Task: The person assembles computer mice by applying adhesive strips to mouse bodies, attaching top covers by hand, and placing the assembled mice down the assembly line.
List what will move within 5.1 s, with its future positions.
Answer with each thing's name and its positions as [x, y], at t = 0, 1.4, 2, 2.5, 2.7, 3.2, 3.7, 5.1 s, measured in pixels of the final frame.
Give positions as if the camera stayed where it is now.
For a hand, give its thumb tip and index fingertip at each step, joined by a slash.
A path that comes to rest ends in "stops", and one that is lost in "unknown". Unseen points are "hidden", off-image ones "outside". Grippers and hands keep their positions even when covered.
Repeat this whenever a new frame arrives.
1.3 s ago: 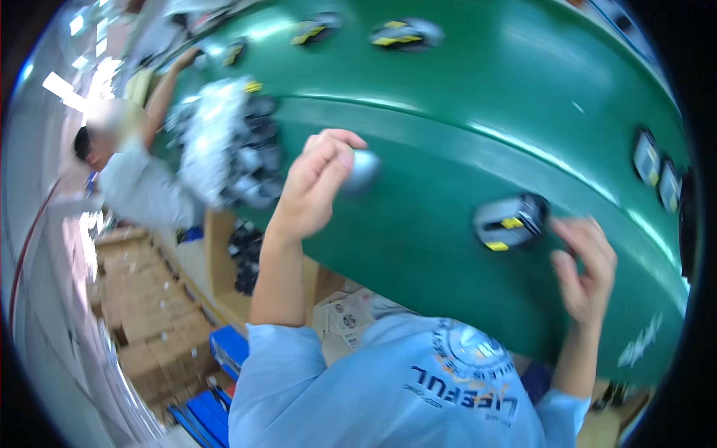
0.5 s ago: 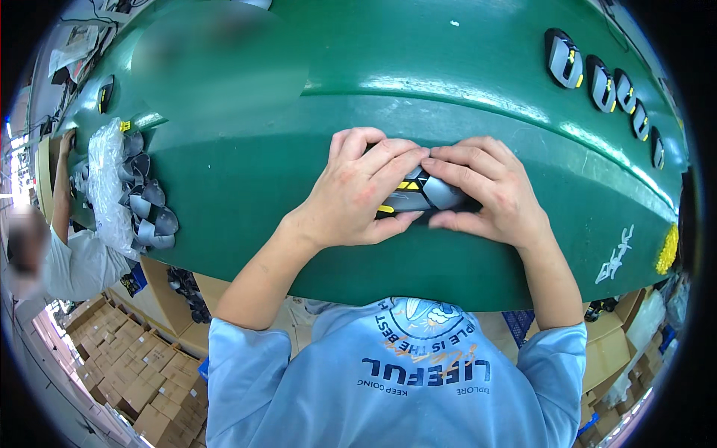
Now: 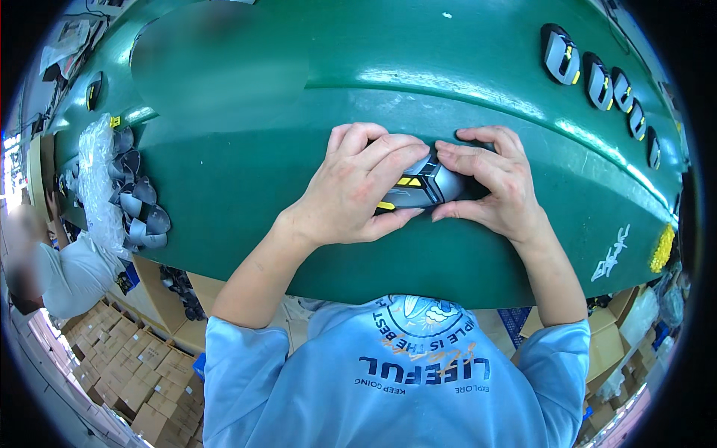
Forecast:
gray and yellow mouse body: [412, 186] [385, 203] [408, 179] outside outside outside stops
gray and yellow mouse body: [560, 54] [560, 54] [560, 54] [560, 54] [560, 54] [524, 82] [453, 197] [448, 192]
gray mouse top cover: [449, 183] hidden [398, 168] [392, 86] [389, 54] outside stops
left hand: [408, 210]/[424, 149] [409, 202]/[419, 151] [398, 204]/[404, 140] [472, 4]/outside outside [501, 99]/[503, 37] [436, 214]/[460, 153] [156, 146]/[155, 148]
right hand: [439, 214]/[442, 154] [327, 130]/[323, 56] [430, 204]/[433, 151] [599, 234]/[604, 225] [615, 231]/[620, 226] [630, 222]/[634, 212] [468, 202]/[475, 192] [535, 213]/[536, 186]

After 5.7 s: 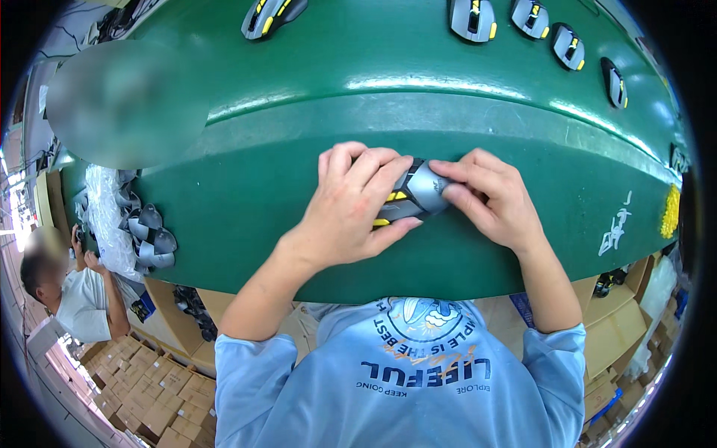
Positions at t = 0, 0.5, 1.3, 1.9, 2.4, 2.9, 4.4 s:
gray and yellow mouse body: [406, 194] [411, 189] [408, 196] [403, 185] [385, 211] [404, 196] [409, 207]
gray mouse top cover: [430, 186] [460, 178] [432, 192] [427, 184] [428, 188] [428, 192] hidden
right hand: [444, 199]/[433, 164] [444, 214]/[445, 145] [426, 223]/[421, 166] [431, 216]/[427, 152] [320, 147]/[313, 75] [433, 230]/[430, 166] [346, 155]/[346, 88]

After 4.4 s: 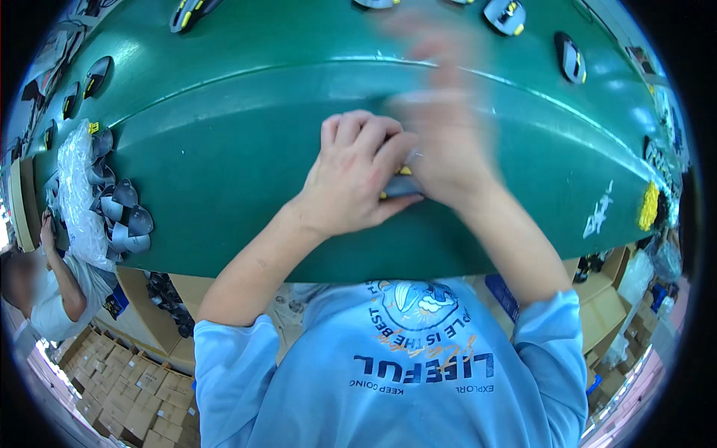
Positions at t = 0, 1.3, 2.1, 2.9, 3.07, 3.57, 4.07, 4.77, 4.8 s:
gray and yellow mouse body: [401, 183] [349, 141] [355, 165] [360, 157] [366, 153] [387, 152] [366, 155] [141, 39] [145, 40]
gray mouse top cover: hidden hidden hidden hidden [405, 160] [419, 152] [402, 157] hidden hidden
left hand: [406, 193]/[409, 139] [365, 204]/[328, 78] [344, 265]/[343, 106] [374, 215]/[330, 97] [369, 164]/[331, 98] [332, 110]/[351, 112] [323, 109]/[341, 117] [183, 14]/[162, 16] [194, 9]/[166, 8]
right hand: [350, 121]/[354, 57] [393, 189]/[393, 162] [393, 213]/[403, 181] [396, 198]/[408, 176] [413, 165]/[410, 170] [393, 196]/[390, 112] [391, 190]/[381, 133] [461, 202]/[464, 178] [472, 197]/[475, 176]

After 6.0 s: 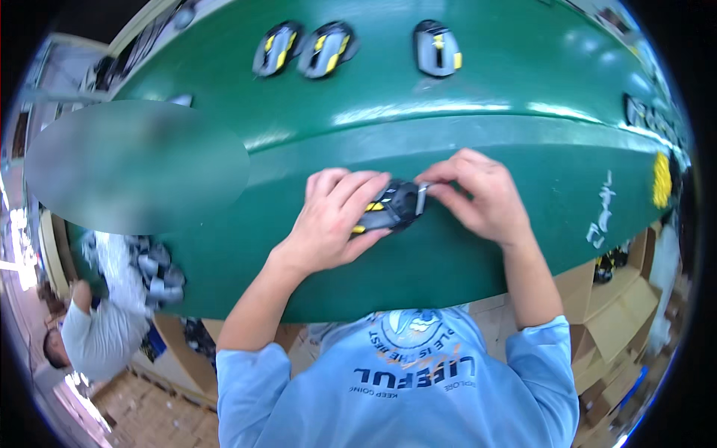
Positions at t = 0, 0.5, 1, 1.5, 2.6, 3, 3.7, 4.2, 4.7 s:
gray and yellow mouse body: [387, 207] [365, 205] [331, 222] [331, 222] [367, 208] [369, 210] [366, 214] [345, 207] [348, 203]
gray mouse top cover: hidden hidden hidden [184, 240] [420, 202] [408, 201] [387, 209] [359, 200] [360, 196]
small translucent white strip: [421, 197] [391, 197] hidden hidden hidden hidden hidden hidden hidden
left hand: [377, 231]/[385, 180] [375, 223]/[401, 214] [387, 235]/[392, 198] [180, 239]/[178, 242] [380, 231]/[363, 176] [383, 232]/[365, 178] [374, 231]/[362, 175] [354, 223]/[342, 176] [353, 220]/[343, 174]
right hand: [431, 192]/[426, 180] [415, 209]/[399, 195] [450, 188]/[425, 168] [445, 200]/[431, 179] [407, 225]/[401, 171] [399, 226]/[390, 176] [401, 227]/[382, 186] [377, 228]/[367, 186] [381, 221]/[368, 181]

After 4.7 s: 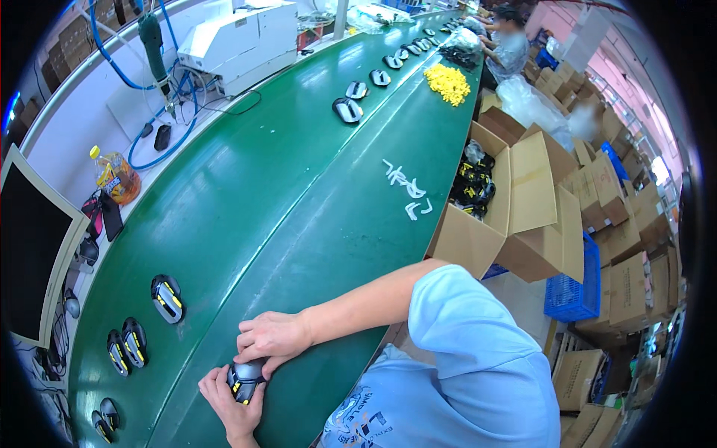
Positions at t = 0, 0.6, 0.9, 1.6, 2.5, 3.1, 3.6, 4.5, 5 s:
gray and yellow mouse body: [245, 380] [251, 370] [273, 340] [191, 253] stops
gray and yellow mouse body: [168, 298] [168, 298] [168, 298] hidden [228, 352] [243, 362] [246, 351] [259, 366] [258, 336]
gray mouse top cover: [249, 370] [244, 363] [278, 325] [199, 240] stops
small translucent white strip: hidden hidden hidden hidden hidden [293, 262] [252, 336] [270, 311] [271, 311]
left hand: [261, 385]/[226, 366] [264, 364]/[230, 350] [285, 349]/[248, 335] [188, 266]/[151, 266] [233, 365]/[206, 364] [269, 380]/[217, 345] [271, 361]/[220, 340] [279, 385]/[245, 349] [283, 347]/[243, 320]
right hand: [271, 375]/[241, 359] [208, 338]/[211, 341] [178, 309]/[158, 287] [266, 237]/[247, 221] [392, 167]/[393, 163] [304, 252]/[291, 246] [253, 322]/[242, 324] [281, 304]/[275, 300] [277, 298]/[265, 297]

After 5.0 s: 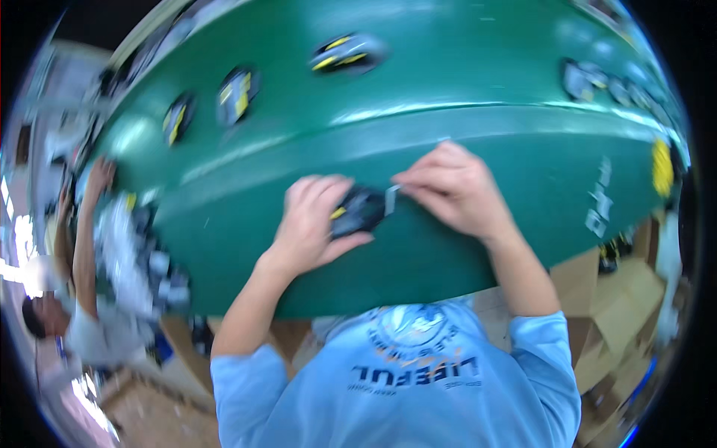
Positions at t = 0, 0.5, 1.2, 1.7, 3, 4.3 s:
gray and yellow mouse body: [353, 212] [352, 217] [363, 209] [357, 210] [357, 210] [370, 205]
small translucent white strip: [391, 198] [356, 205] hidden hidden hidden hidden
left hand: [362, 237]/[348, 181] [361, 239]/[367, 217] [370, 247]/[373, 210] [174, 134]/[137, 140] [199, 203]/[178, 198] [388, 226]/[355, 168]
right hand: [410, 190]/[400, 178] [376, 202]/[362, 192] [382, 220]/[365, 187] [396, 212]/[386, 180] [528, 181]/[524, 174] [436, 182]/[420, 151]

